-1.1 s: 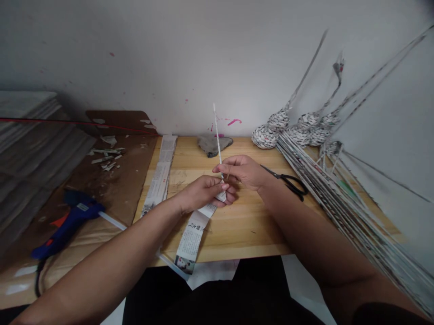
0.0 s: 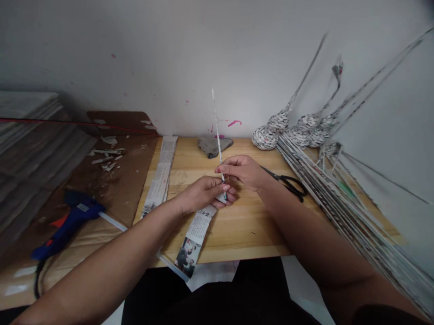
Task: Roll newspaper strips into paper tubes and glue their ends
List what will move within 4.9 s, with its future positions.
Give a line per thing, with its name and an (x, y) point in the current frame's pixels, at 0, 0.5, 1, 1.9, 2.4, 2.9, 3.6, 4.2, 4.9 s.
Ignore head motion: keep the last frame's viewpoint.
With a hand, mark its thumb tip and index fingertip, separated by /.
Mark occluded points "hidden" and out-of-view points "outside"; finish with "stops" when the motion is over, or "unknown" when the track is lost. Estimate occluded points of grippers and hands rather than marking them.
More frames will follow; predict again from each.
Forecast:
newspaper strip partly rolled into a tube: (207, 212) (209, 214) (214, 206) (208, 198) (211, 198) (205, 184) (206, 181) (210, 180) (205, 182)
left hand: (234, 186)/(237, 194) (234, 190)/(240, 198) (231, 180)/(236, 190) (222, 171)/(225, 178) (229, 179)/(228, 186) (213, 159)/(216, 164) (208, 157)/(210, 157) (210, 160)/(208, 163) (206, 156)/(204, 159)
right hand: (219, 168)/(218, 171) (222, 165)/(218, 171) (218, 145)/(216, 159) (210, 155)/(202, 162) (212, 158)/(208, 164) (210, 158)/(209, 159) (206, 162)/(210, 164) (208, 160)/(210, 161) (206, 161)/(203, 156)

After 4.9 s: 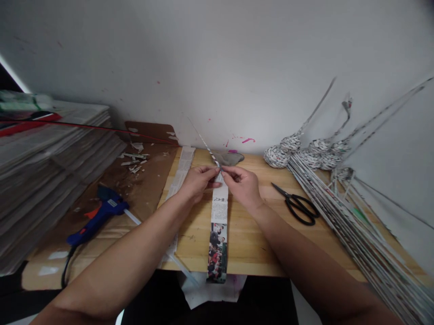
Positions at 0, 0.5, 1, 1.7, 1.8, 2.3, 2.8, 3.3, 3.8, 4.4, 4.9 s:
left hand: (223, 168)/(221, 171) (223, 168)/(220, 170) (226, 170)/(221, 173) (220, 166)/(217, 170) (219, 167)/(217, 170) (218, 165)/(215, 171) (218, 162)/(215, 167) (216, 163)/(216, 167) (216, 162)/(215, 167) (219, 164)/(216, 169) (225, 169)/(218, 172)
right hand: (223, 173)/(220, 168) (223, 174)/(219, 168) (224, 173)/(221, 172) (222, 177)/(213, 167) (222, 178)/(212, 168) (220, 180)/(210, 170) (217, 174)/(223, 174) (220, 175)/(223, 181) (218, 173)/(220, 178) (218, 174)/(220, 175) (218, 179)/(224, 185)

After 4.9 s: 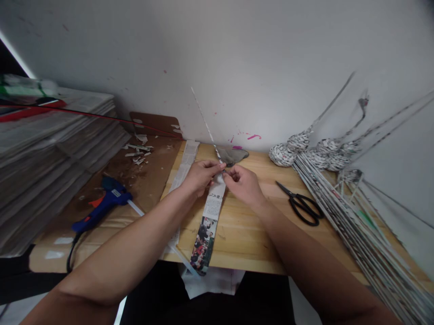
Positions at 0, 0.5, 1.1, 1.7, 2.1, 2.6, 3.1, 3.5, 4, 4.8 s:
newspaper strip partly rolled into a tube: (218, 187) (219, 192) (221, 195) (212, 203) (210, 210) (209, 212) (206, 209) (211, 203) (231, 198) (224, 184)
left hand: (229, 164)/(223, 167) (237, 176)/(230, 178) (239, 180)/(235, 178) (232, 177)/(231, 176) (230, 180)/(233, 178) (232, 179)/(232, 179) (236, 180)/(231, 166) (239, 181)/(233, 163) (244, 183)/(237, 182) (231, 165)/(223, 170)
right hand: (222, 174)/(228, 181) (230, 169)/(231, 172) (232, 166)/(233, 172) (232, 174)/(234, 180) (234, 178)/(236, 180) (235, 174)/(236, 181) (230, 172)/(232, 177) (230, 170)/(235, 175) (236, 169)/(232, 173) (229, 172)/(232, 170)

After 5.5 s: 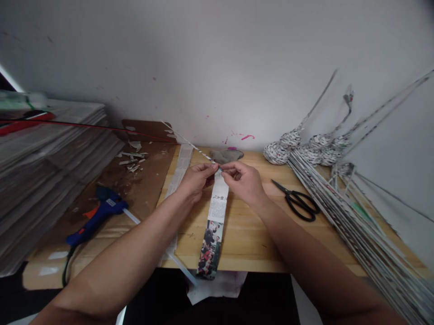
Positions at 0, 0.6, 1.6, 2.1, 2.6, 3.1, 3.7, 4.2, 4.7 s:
newspaper strip partly rolled into a tube: (220, 186) (222, 188) (222, 192) (227, 191) (234, 200) (235, 202) (236, 204) (237, 203) (238, 201)
left hand: (222, 165)/(218, 168) (222, 166)/(218, 168) (222, 171)/(220, 172) (230, 179)/(230, 180) (243, 193)/(243, 193) (244, 195)/(245, 194) (245, 199)/(246, 198) (244, 199)/(247, 197) (247, 202)/(248, 200)
right hand: (223, 173)/(220, 169) (225, 174)/(218, 172) (222, 179)/(226, 182) (230, 171)/(225, 175) (231, 177)/(230, 184) (231, 178)/(235, 183) (230, 178)/(232, 184) (231, 179)/(232, 184) (232, 181)/(237, 184)

